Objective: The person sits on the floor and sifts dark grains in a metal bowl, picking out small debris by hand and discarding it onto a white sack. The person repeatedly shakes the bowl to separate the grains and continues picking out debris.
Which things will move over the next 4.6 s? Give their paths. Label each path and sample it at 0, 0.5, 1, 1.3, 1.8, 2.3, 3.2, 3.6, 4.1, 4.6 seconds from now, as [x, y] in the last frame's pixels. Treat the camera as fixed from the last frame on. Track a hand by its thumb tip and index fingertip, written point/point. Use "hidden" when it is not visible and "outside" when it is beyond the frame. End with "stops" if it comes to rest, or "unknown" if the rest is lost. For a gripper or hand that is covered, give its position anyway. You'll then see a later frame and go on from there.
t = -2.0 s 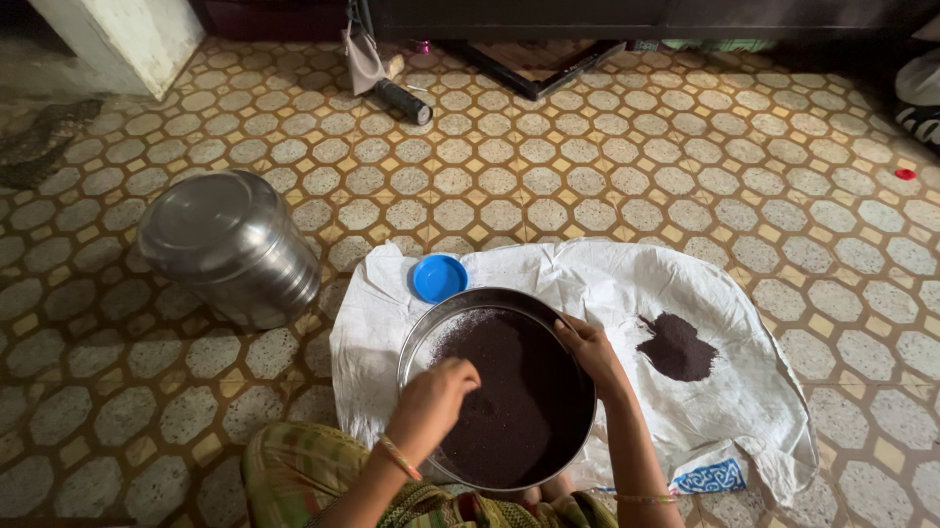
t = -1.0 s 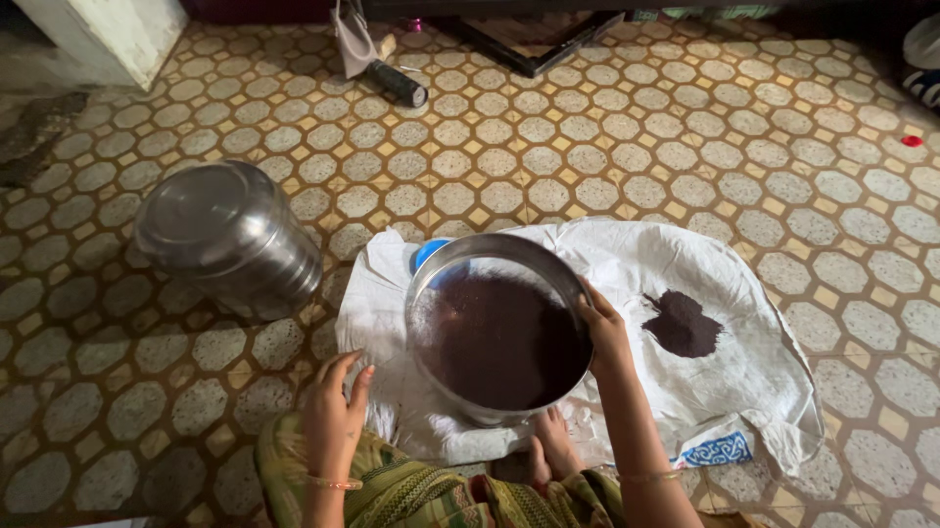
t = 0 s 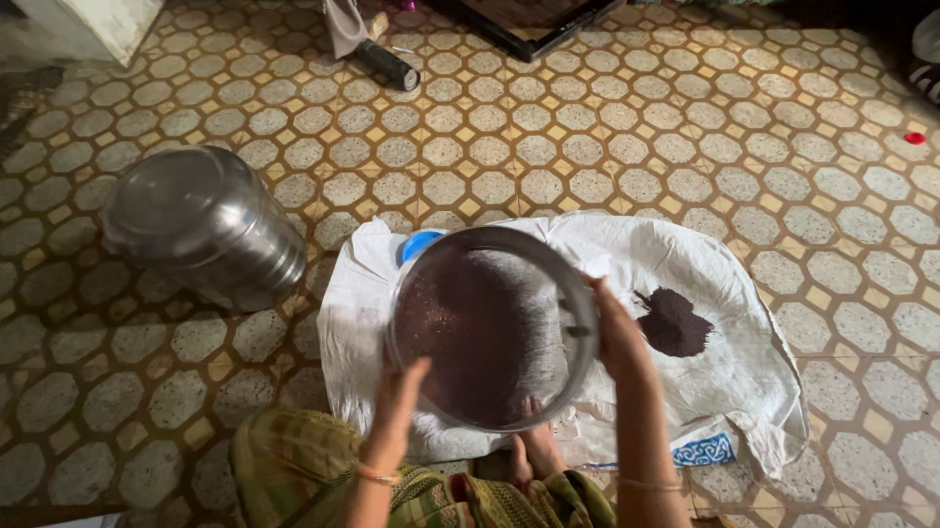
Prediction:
round metal sieve bowl with dark grains: [492, 330] [438, 333] [404, 340] [536, 330] [495, 331] [432, 345] [533, 340] [440, 349] [425, 349] [498, 356]
left hand: [429, 358]/[394, 322] [359, 358]/[355, 349] [336, 364]/[345, 355] [454, 357]/[436, 319] [410, 347]/[407, 346] [323, 364]/[341, 360] [412, 370]/[436, 337] [334, 361]/[352, 355] [321, 364]/[360, 381] [429, 388]/[412, 358]
right hand: [601, 281]/[570, 278] [566, 283]/[532, 279] [547, 290]/[508, 287] [642, 281]/[604, 280] [608, 279]/[573, 281] [560, 284]/[520, 282] [642, 282]/[595, 283] [566, 285]/[528, 285] [547, 293]/[517, 292] [571, 294]/[563, 288]

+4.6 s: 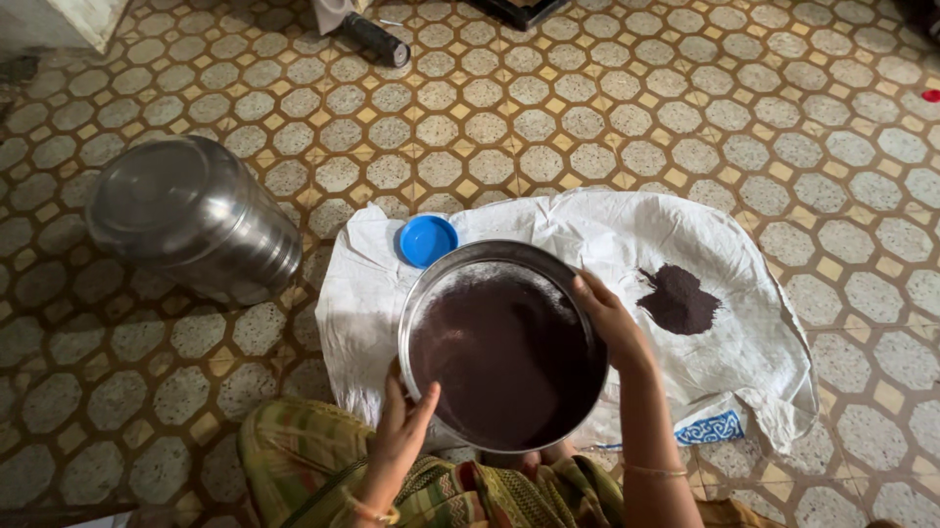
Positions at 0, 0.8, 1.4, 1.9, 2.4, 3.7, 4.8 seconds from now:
round metal sieve bowl with dark grains: [504, 348] [497, 371] stops
left hand: [434, 385]/[415, 352] [458, 303]/[456, 308] [448, 309]/[451, 303] [442, 308]/[442, 315] [443, 321]/[439, 303] [435, 324]/[437, 323] [446, 331]/[451, 332]
right hand: [578, 282]/[569, 274] [555, 292]/[543, 286] stops

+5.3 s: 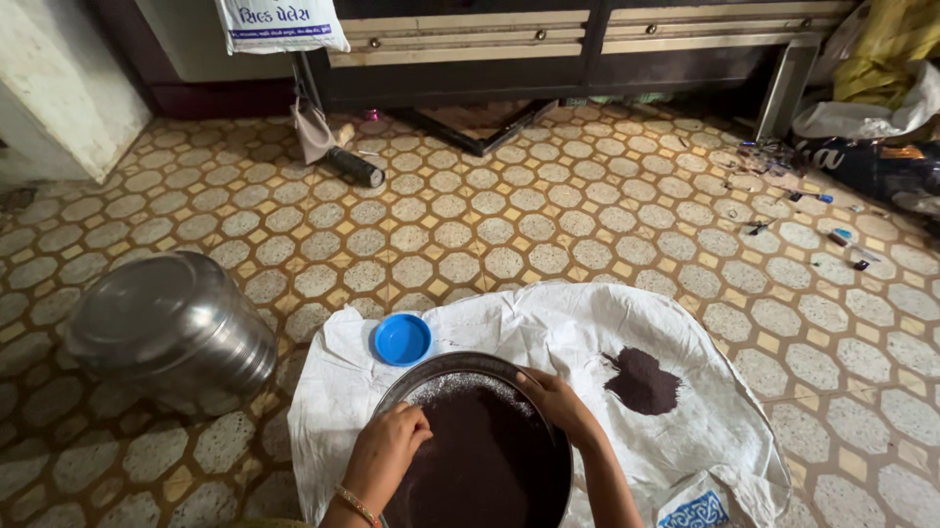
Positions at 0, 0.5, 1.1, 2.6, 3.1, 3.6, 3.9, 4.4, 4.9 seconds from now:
left hand: [430, 433]/[420, 430] [422, 423]/[424, 416] [420, 417]/[425, 407] [418, 414]/[406, 429] [413, 413]/[401, 437] [371, 406]/[379, 415] [309, 419]/[306, 419] [282, 433]/[266, 417] [360, 408]/[355, 401]

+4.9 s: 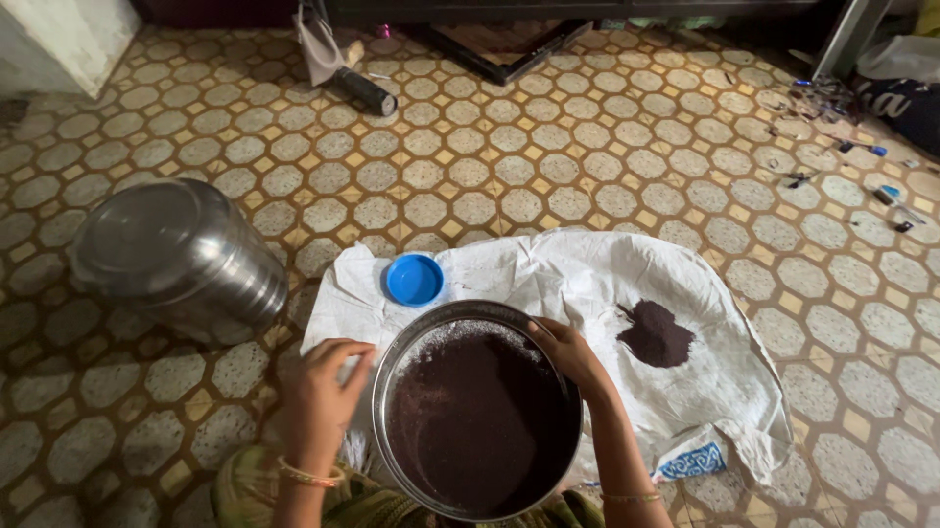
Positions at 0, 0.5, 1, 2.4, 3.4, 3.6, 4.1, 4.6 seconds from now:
left hand: [373, 353]/[367, 346] [436, 372]/[433, 371] [416, 352]/[419, 350] [413, 363]/[423, 354] [423, 367]/[421, 364] [426, 364]/[419, 361] [420, 362]/[415, 361] [339, 349]/[346, 344]

